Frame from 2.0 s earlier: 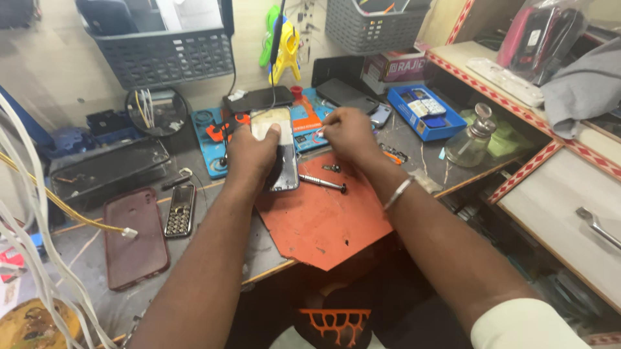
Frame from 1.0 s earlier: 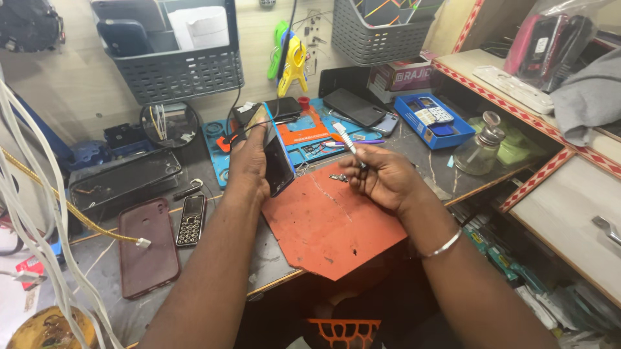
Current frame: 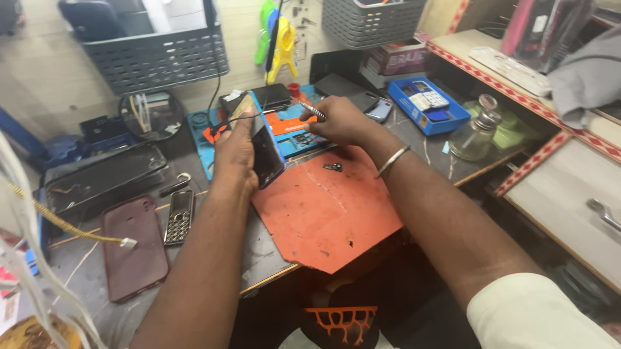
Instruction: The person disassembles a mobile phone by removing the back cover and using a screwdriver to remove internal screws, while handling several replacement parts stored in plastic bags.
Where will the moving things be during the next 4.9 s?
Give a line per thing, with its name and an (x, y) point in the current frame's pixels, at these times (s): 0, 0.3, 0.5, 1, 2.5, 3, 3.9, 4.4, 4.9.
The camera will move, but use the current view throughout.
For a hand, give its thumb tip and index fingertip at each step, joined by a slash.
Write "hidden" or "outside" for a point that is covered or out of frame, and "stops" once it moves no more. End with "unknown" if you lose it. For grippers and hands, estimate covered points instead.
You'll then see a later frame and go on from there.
smartphone body with dark screen: (259, 142) (259, 141) (258, 142) (275, 146) (299, 183) (309, 178) (308, 184) (307, 174) (305, 141)
blue phone back cover with white inside: (271, 134) (272, 132) (270, 134) (286, 140) (303, 187) (313, 183) (311, 189) (308, 179) (327, 140)
silver precision screwdriver: (313, 111) (337, 144) (337, 143) (334, 95) hidden (328, 199) stops
left hand: (246, 106)/(256, 113) (248, 106)/(257, 116) (246, 108)/(257, 114) (267, 105)/(278, 112) (312, 148)/(318, 169) (320, 153)/(323, 172) (326, 161)/(330, 177) (332, 159)/(344, 173) (287, 121)/(287, 119)
right hand: (309, 134)/(307, 124) (333, 173)/(335, 162) (336, 170)/(341, 164) (320, 116)/(323, 113) (302, 206)/(300, 202) (333, 168)/(350, 149) (328, 174)/(353, 159) (344, 162)/(367, 154) (308, 177)/(333, 132)

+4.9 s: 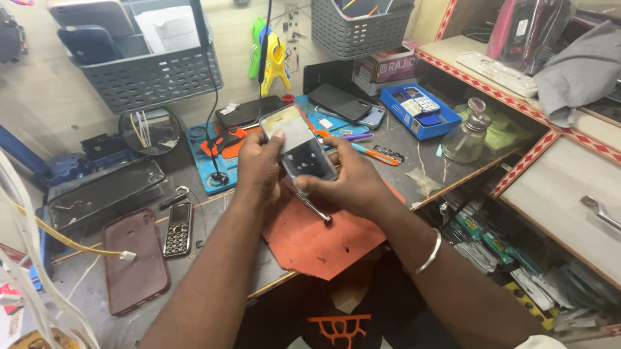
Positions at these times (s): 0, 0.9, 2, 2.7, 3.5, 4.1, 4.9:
smartphone body with dark screen: (299, 148) (325, 159) (328, 158) (327, 153) (329, 154) (322, 160) (327, 148)
blue phone back cover with white inside: (320, 146) (329, 157) (331, 156) (330, 152) (332, 152) (329, 160) (331, 148)
left hand: (281, 131)/(282, 129) (293, 132)/(285, 129) (295, 127)/(302, 131) (297, 123)/(290, 127) (308, 130)/(289, 125) (317, 144)/(292, 134) (325, 137)/(327, 140)
right hand: (303, 183)/(326, 139) (347, 166)/(311, 168) (350, 165)/(315, 170) (350, 162)/(312, 168) (350, 162)/(317, 168) (347, 158)/(323, 168) (335, 146)/(325, 156)

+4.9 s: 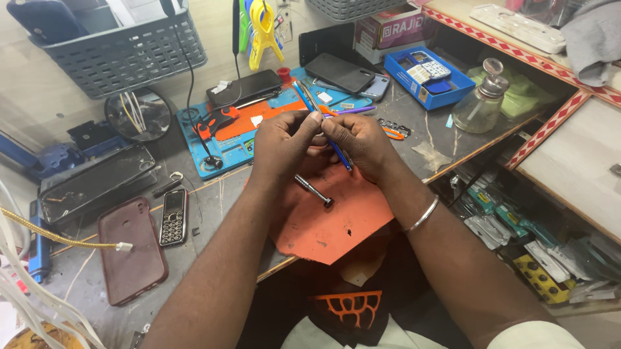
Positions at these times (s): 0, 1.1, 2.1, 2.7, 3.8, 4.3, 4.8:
smartphone body with dark screen: (320, 126) (345, 98) (292, 122) (289, 114) (278, 117) stops
blue phone back cover with white inside: (325, 126) (335, 103) (304, 113) (306, 111) (294, 111) stops
left hand: (317, 114)/(321, 118) (333, 153)/(340, 141) (301, 111)/(301, 108) (306, 114)/(257, 94) (295, 106)/(245, 101) stops
right hand: (328, 124)/(319, 136) (338, 109)/(343, 117) (333, 132)/(310, 122) (325, 142)/(309, 132) (320, 148)/(300, 139) stops

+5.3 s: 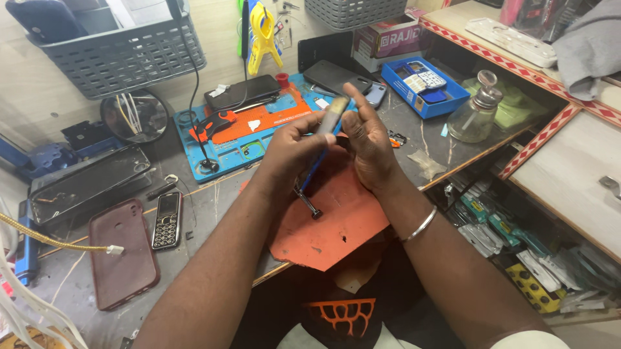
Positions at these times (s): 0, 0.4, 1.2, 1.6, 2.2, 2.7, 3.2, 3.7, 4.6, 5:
smartphone body with dark screen: (321, 141) (293, 128) (274, 121) (277, 121) (309, 164) (314, 161) stops
blue phone back cover with white inside: (324, 145) (336, 142) (324, 169) (320, 174) stops
silver precision screwdriver: (306, 201) (306, 201) (306, 201) (304, 194) (362, 134) (350, 155) (348, 156) (344, 156) (340, 151) (344, 148)
left hand: (327, 137)/(334, 115) (290, 113)/(302, 102) (247, 97)/(282, 90) (250, 101)/(285, 98) (306, 151)/(317, 142) (297, 144)/(300, 132) (298, 145)/(300, 132) (298, 146)/(301, 133) (301, 147)/(307, 135) (301, 148)/(307, 135)
right hand: (346, 119)/(344, 92) (357, 114)/(354, 93) (321, 152)/(331, 147) (313, 211)/(317, 200) (376, 122)/(384, 106) (359, 141)/(368, 121) (356, 142)/(364, 123) (334, 155)/(342, 119) (335, 162)/(346, 115) (336, 162)/(347, 114)

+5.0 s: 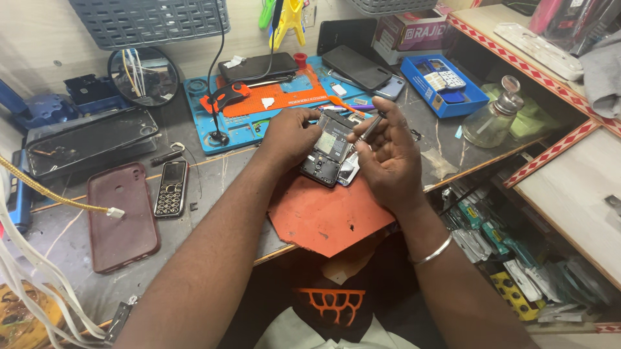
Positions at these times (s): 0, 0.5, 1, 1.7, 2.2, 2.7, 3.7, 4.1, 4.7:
silver precision screwdriver: (365, 135) (364, 139) (365, 137) (386, 128) (374, 132) stops
left hand: (316, 130)/(322, 118) (315, 131)/(319, 117) (314, 131)/(318, 118) (314, 131)/(317, 116) (314, 133)/(316, 117) (314, 132)/(315, 117) (324, 142)/(320, 130) (332, 170)/(325, 164) (332, 164)/(327, 158)
right hand: (354, 148)/(374, 100) (356, 151)/(376, 102) (356, 149)/(379, 98) (372, 138)/(407, 94) (362, 146)/(388, 98) (364, 145)/(394, 98) (357, 148)/(384, 102) stops

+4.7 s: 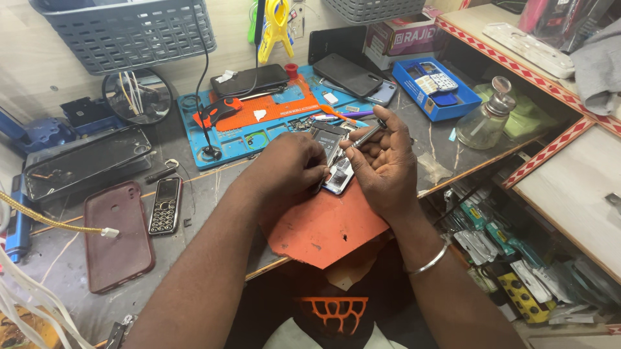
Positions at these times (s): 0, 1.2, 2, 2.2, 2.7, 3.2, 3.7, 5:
smartphone body with dark screen: (325, 148) (329, 147) (328, 155) (318, 155) (316, 150) (314, 147) (293, 118) (319, 105)
blue phone back cover with white inside: (343, 170) (343, 170) (343, 170) (343, 170) (343, 170) (338, 161) (298, 171) (298, 171)
silver precision screwdriver: (362, 140) (363, 140) (366, 140) (366, 140) (382, 129) (364, 176) (326, 205) (330, 134)
left hand: (324, 173)/(319, 167) (327, 176)/(318, 170) (326, 150)/(315, 148) (325, 159)/(289, 143) (328, 163)/(291, 146) (319, 148)/(290, 140) (285, 101)/(288, 107) (315, 132)/(295, 124)
right hand: (350, 152)/(376, 109) (349, 151)/(376, 109) (352, 150)/(381, 108) (353, 150)/(382, 108) (369, 141)/(397, 108) (344, 184)/(357, 170) (314, 199)/(317, 198) (336, 141)/(330, 135)

